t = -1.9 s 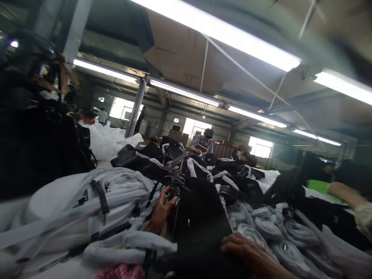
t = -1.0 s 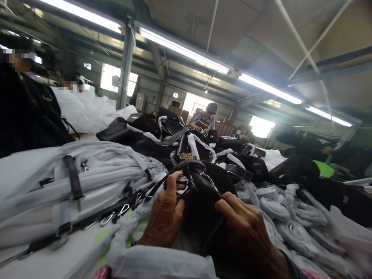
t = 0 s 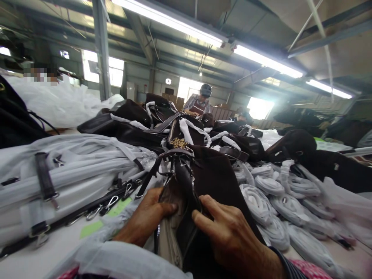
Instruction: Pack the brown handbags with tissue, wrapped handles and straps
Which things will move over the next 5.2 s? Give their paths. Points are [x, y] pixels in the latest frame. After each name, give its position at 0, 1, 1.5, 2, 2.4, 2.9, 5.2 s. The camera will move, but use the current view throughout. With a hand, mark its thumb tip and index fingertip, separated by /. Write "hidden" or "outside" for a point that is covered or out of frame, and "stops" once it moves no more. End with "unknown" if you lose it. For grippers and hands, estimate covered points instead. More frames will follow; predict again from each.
dark brown handbag: [203, 201] [208, 192] [175, 183] [177, 191] [181, 172] [180, 186] [129, 215]
left hand: [178, 208]/[177, 205] [172, 164]/[176, 163] unknown
right hand: [216, 218]/[196, 219] [218, 152]/[211, 166] [187, 172]/[185, 176] [194, 185]/[183, 190] [191, 150]/[187, 150] [214, 241]/[196, 229] [192, 208]/[185, 202]

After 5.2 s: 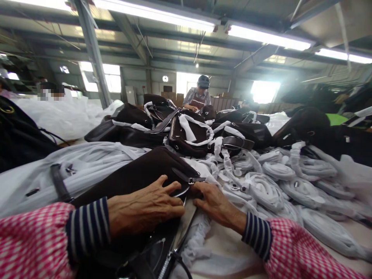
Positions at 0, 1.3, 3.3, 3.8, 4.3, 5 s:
dark brown handbag: [139, 213] [129, 220] [132, 194] [109, 195] stops
white tissue sheet: [215, 256] [215, 256] [215, 256] [198, 215] [188, 203] [200, 197]
left hand: [168, 217]/[175, 221] [174, 179]/[167, 180] [157, 161]/[157, 172] [133, 144]/[135, 149] stops
right hand: [199, 201]/[192, 196] [193, 165]/[188, 166] [272, 206]/[263, 191] [215, 206]/[212, 211] [181, 241]/[181, 240] [185, 254]/[173, 256]

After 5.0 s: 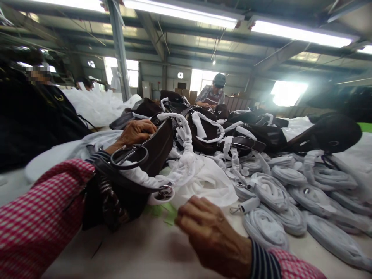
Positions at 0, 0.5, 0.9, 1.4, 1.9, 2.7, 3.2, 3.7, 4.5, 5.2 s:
dark brown handbag: [131, 174] [131, 179] [138, 178] [123, 173] [125, 182] [128, 185] [136, 185] [151, 181] [164, 190] [164, 185]
small green tag: [170, 215] hidden hidden hidden hidden [182, 212] hidden hidden [225, 181] hidden
left hand: [153, 132]/[153, 137] [156, 138]/[160, 142] [156, 139]/[162, 143] [149, 136]/[152, 143] [151, 141]/[158, 146] [156, 143]/[163, 147] [162, 148]/[169, 153] [169, 165]/[177, 169] [192, 179]/[196, 187] [191, 180]/[194, 185]
right hand: [189, 226]/[180, 226] [171, 215]/[170, 225] unknown

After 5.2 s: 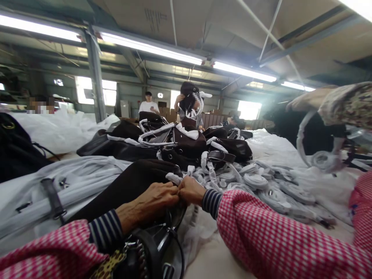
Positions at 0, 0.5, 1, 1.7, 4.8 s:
dark brown handbag: [142, 213] [141, 215] [138, 214] [135, 217] hidden
left hand: [172, 202]/[174, 207] [172, 202]/[171, 208] [165, 215]/[169, 215] [160, 220]/[160, 225] unknown
right hand: [182, 198]/[180, 203] [176, 196]/[173, 202] [173, 200]/[175, 201] [169, 220]/[169, 219] [175, 184]/[178, 185]

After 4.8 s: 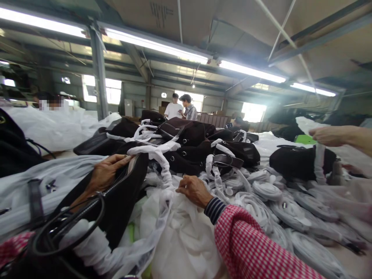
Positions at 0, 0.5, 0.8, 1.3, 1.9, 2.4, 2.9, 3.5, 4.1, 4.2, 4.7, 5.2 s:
dark brown handbag: hidden [98, 217] [101, 216] [118, 206] [140, 216] [142, 215] [138, 216] [137, 220] [139, 226] stops
coiled strap wrapped in white: [247, 208] [247, 208] [247, 208] [247, 208] [247, 208] [251, 209] [246, 207] [215, 214] [202, 224] stops
right hand: [176, 191]/[179, 192] [210, 194]/[221, 202] [214, 186]/[214, 189] [201, 193]/[198, 194] [255, 227]/[257, 236] [244, 217]/[243, 221] [237, 211]/[232, 214] [187, 203]/[187, 206] [182, 199]/[186, 200] stops

